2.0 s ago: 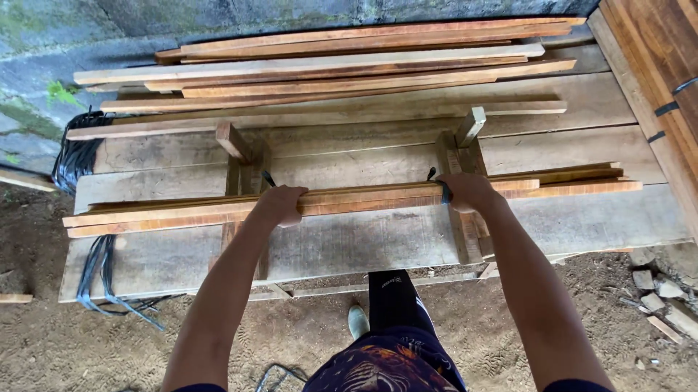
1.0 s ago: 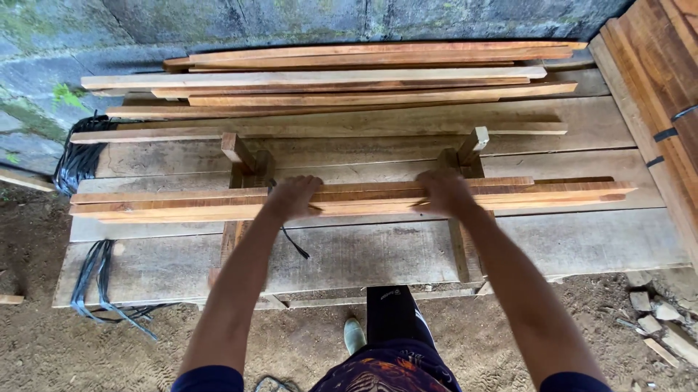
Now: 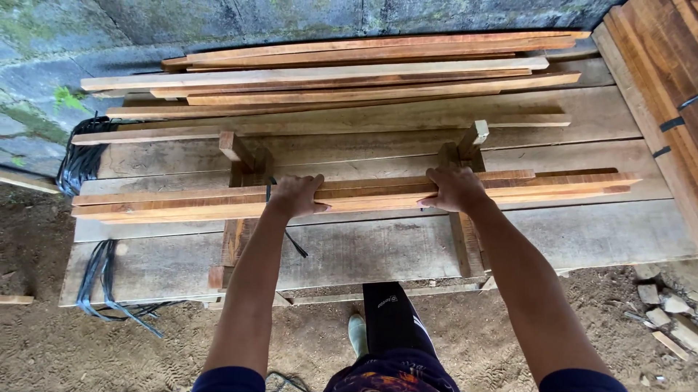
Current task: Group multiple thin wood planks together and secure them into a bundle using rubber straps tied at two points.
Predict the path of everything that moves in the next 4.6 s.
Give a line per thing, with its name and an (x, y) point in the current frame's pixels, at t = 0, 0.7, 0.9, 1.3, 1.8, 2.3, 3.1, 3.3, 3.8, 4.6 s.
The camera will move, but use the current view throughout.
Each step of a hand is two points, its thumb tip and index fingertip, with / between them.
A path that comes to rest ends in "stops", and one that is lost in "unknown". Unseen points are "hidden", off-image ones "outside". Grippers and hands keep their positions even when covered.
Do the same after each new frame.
left hand: (323, 208)/(317, 185) (325, 211)/(316, 183) (337, 214)/(329, 184) (418, 206)/(417, 175) (420, 207)/(420, 180) (421, 209)/(422, 185) (426, 206)/(426, 181) (424, 205)/(433, 176) (313, 214)/(312, 185) (276, 216)/(270, 189)
right hand: (424, 203)/(433, 183) (421, 205)/(433, 184) (421, 206)/(431, 186) (429, 202)/(426, 178) (527, 200)/(518, 170) (529, 201)/(522, 177) (510, 201)/(516, 172) (491, 209)/(499, 174) (399, 213)/(400, 182) (377, 210)/(383, 189)

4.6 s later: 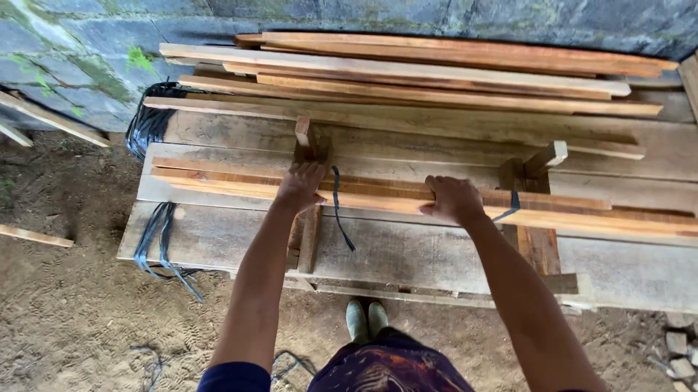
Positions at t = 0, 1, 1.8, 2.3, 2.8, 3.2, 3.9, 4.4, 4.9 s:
strapped bundle of thin wood planks: (419, 198) (408, 201) (396, 202) (394, 201) (396, 200) (405, 203) (411, 201) stops
left hand: (320, 203)/(320, 175) (287, 200)/(287, 171) (230, 197)/(223, 174) (229, 194)/(223, 169) (228, 195)/(222, 171) (313, 206)/(312, 176) (377, 210)/(369, 183) (378, 212)/(369, 184) (382, 211)/(365, 187)
right hand: (425, 211)/(433, 191) (326, 206)/(341, 181) (298, 201)/(317, 179) (297, 201)/(316, 179) (293, 199)/(316, 181) (325, 207)/(329, 179) (438, 216)/(455, 196) (441, 217)/(453, 181) (438, 219)/(456, 198)

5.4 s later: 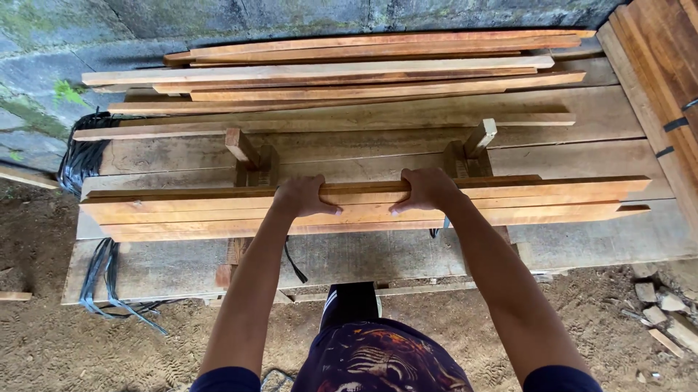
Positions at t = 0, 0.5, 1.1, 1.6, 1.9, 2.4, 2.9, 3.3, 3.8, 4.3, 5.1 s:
strapped bundle of thin wood planks: (369, 207) (364, 197) (361, 201) (362, 186) (361, 184) (363, 183) (362, 183) (365, 190) (360, 167) (357, 161) (356, 161)
left hand: (337, 215)/(320, 189) (332, 197)/(317, 174) (319, 229)/(330, 187) (321, 214)/(332, 173) (344, 212)/(352, 168) (290, 208)/(300, 170) (287, 207)/(297, 169) (289, 216)/(300, 174) (270, 186)/(287, 166) (301, 172)/(310, 141) (339, 176)/(337, 150)
right hand: (395, 214)/(406, 186) (392, 196)/(403, 169) (404, 226)/(390, 181) (404, 210)/(391, 166) (381, 210)/(377, 163) (440, 205)/(440, 159) (448, 199)/(435, 160) (455, 208)/(436, 166) (454, 171)/(441, 157) (423, 174)/(411, 138) (380, 169)/(383, 148)

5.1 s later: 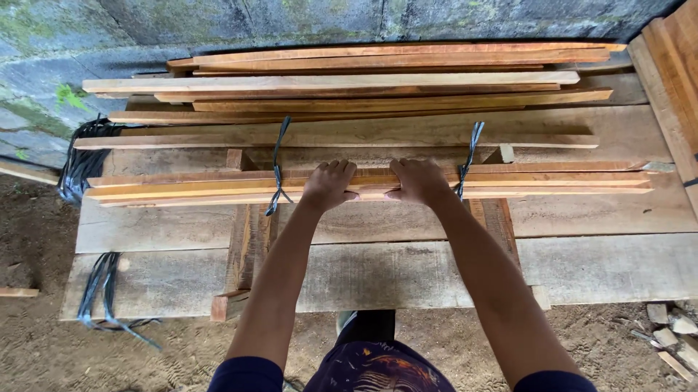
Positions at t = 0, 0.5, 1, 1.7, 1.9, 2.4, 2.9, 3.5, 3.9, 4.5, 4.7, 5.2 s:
left hand: (350, 197)/(349, 171) (351, 197)/(354, 166) (370, 191)/(352, 168) (372, 193)/(353, 171) (377, 198)/(364, 171) (408, 195)/(397, 172) (401, 199)/(405, 167) (323, 205)/(333, 167) (238, 205)/(236, 168) (232, 206)/(237, 174) stops
right hand: (393, 194)/(398, 171) (391, 196)/(398, 171) (393, 194)/(395, 167) (480, 196)/(484, 173) (481, 194)/(480, 170) (481, 193)/(475, 165) (466, 196)/(469, 159) (413, 198)/(425, 164) (357, 203)/(360, 161) (266, 202)/(275, 172) (264, 203)/(271, 175) (266, 201)/(261, 173)

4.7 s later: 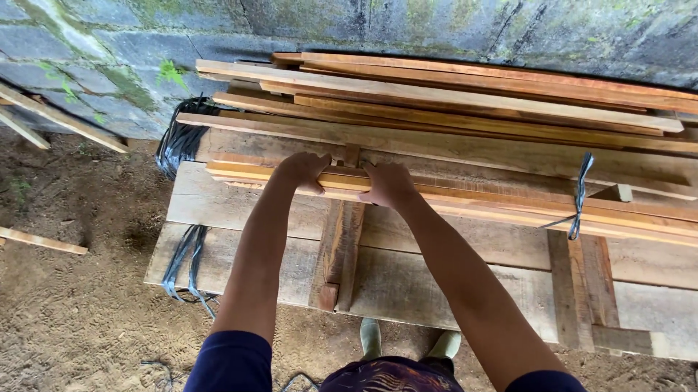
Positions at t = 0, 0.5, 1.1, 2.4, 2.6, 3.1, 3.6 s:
strapped bundle of thin wood planks: (462, 200) (464, 203) (465, 199) (472, 198) (463, 199) (464, 200) (461, 227)
left hand: (320, 195)/(326, 166) (320, 192)/(329, 162) (348, 197)/(337, 165) (443, 212)/(443, 164) (418, 211)/(422, 179) (419, 206)/(420, 179) (415, 234)/(415, 209)
right hand: (361, 197)/(369, 171) (363, 195)/(363, 168) (363, 193)/(365, 161) (477, 213)/(488, 189) (494, 218)/(505, 191) (496, 218)/(506, 195) (498, 246)/(507, 226)

